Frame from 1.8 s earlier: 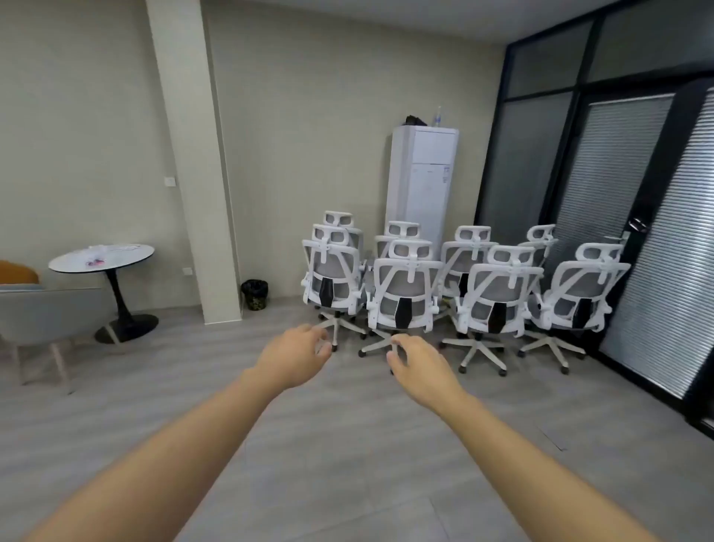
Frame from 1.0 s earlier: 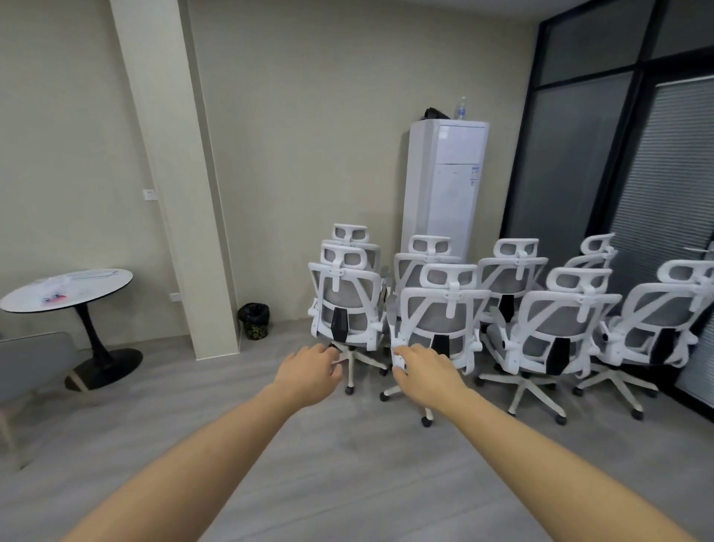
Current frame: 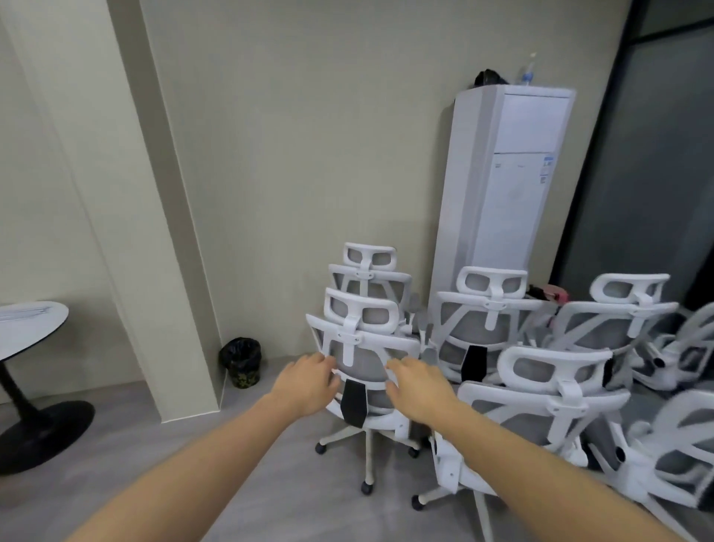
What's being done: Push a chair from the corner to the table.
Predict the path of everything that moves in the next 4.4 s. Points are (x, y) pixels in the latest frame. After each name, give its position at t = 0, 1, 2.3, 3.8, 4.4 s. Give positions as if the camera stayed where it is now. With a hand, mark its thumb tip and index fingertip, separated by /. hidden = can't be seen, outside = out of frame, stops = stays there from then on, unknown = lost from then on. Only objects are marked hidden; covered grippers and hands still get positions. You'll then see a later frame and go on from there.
white office chair with gray mesh: (363, 378) (359, 373) (352, 438) hidden hidden
left hand: (335, 371)/(334, 365) (352, 288)/(348, 299) (344, 353)/(343, 367) unknown
right hand: (390, 379)/(392, 368) (363, 300)/(369, 303) (366, 349)/(377, 355) unknown

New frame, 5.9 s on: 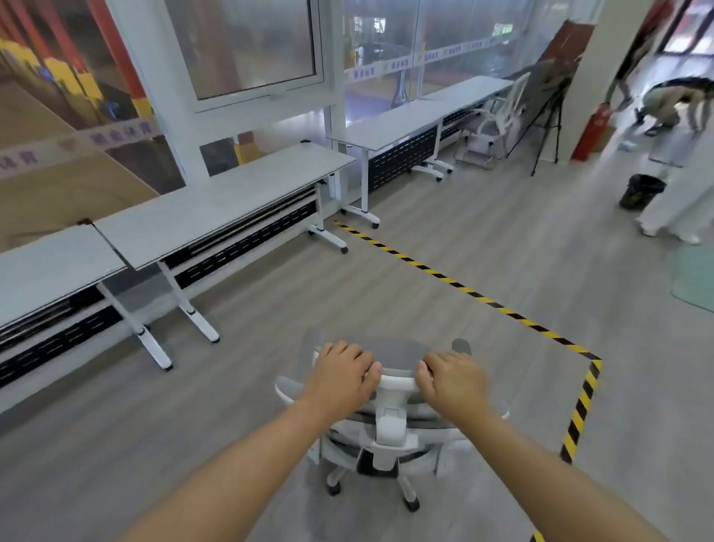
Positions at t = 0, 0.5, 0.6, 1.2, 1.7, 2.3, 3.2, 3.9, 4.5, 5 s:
white office chair with gray mesh: (385, 425) (326, 289) (320, 268) (300, 190) (310, 160) (316, 145) (332, 149) hidden hidden hidden
left hand: (373, 362)/(365, 372) (323, 254)/(319, 264) (318, 237)/(314, 245) (306, 174)/(303, 179) (317, 146)/(315, 154) (326, 133)/(324, 140) (368, 181)/(379, 186) (316, 462)/(339, 488) unknown
right hand: (425, 360)/(431, 377) (360, 258)/(364, 271) (352, 242)/(356, 255) (329, 178)/(331, 191) (335, 152)/(337, 162) (343, 141)/(343, 150) (369, 198)/(381, 207) (249, 519)/outside unknown

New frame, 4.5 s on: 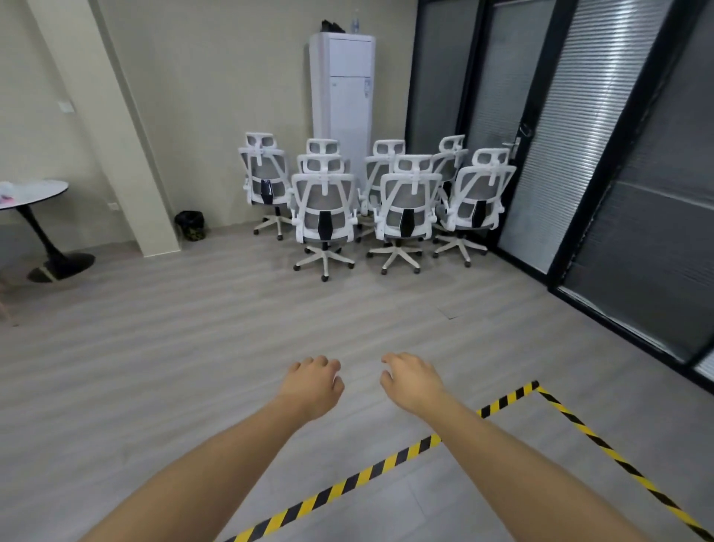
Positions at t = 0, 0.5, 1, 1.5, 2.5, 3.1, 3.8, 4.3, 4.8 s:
white office chair with gray mesh: (325, 210) (325, 210) (325, 210) (325, 210) (325, 206) (325, 213) (336, 225) (350, 237) (371, 255)
left hand: (338, 377)/(335, 366) (338, 255)/(336, 254) (318, 210)/(317, 210) (315, 176)/(315, 177) (318, 149)/(316, 151) (322, 155)/(319, 162) (338, 162)/(334, 169) (359, 171)/(356, 179) (387, 181)/(385, 192)
right hand: (387, 370)/(386, 357) (379, 252)/(379, 250) (348, 205)/(348, 205) (341, 175)/(341, 176) (332, 147)/(332, 148) (329, 152)/(332, 160) (342, 161)/(346, 168) (361, 167)/(361, 175) (382, 179)/(381, 184)

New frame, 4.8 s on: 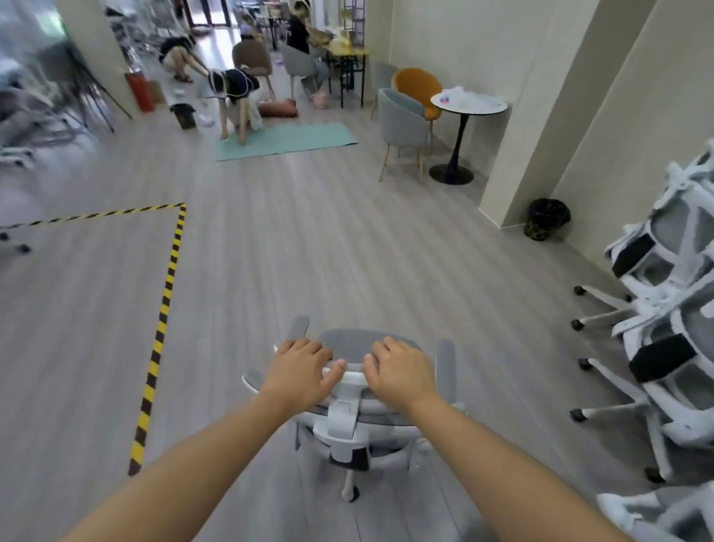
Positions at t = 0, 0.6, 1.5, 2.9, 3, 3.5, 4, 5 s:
white office chair with gray mesh: (351, 422) (176, 457) outside outside outside outside outside outside
left hand: (340, 360)/(325, 367) (43, 416)/(50, 421) outside outside outside outside outside outside
right hand: (369, 353)/(380, 363) (95, 397)/(122, 416) outside outside outside outside outside outside

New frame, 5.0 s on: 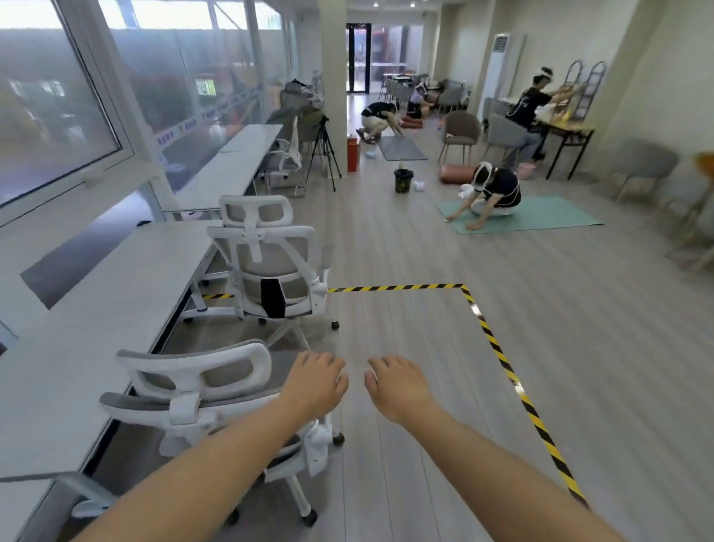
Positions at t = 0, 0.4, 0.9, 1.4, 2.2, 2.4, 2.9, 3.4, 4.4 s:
left hand: (347, 371)/(339, 367) (642, 444)/(617, 432) outside outside unknown
right hand: (369, 370)/(373, 363) outside outside unknown

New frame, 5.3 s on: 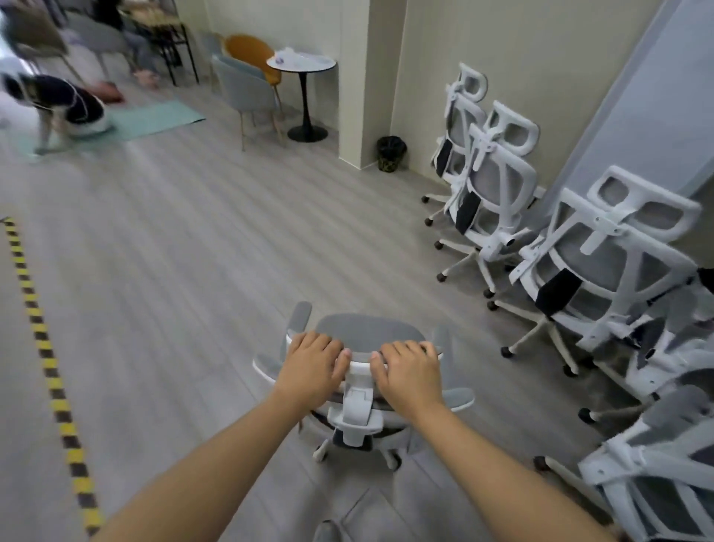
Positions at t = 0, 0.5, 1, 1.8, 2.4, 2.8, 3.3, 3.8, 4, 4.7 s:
white office chair with gray mesh: (359, 405) (259, 478) outside outside outside outside outside outside outside outside
left hand: (343, 350)/(335, 360) (137, 498)/(143, 506) outside unknown
right hand: (378, 353)/(387, 366) (198, 482)/(219, 492) outside outside unknown

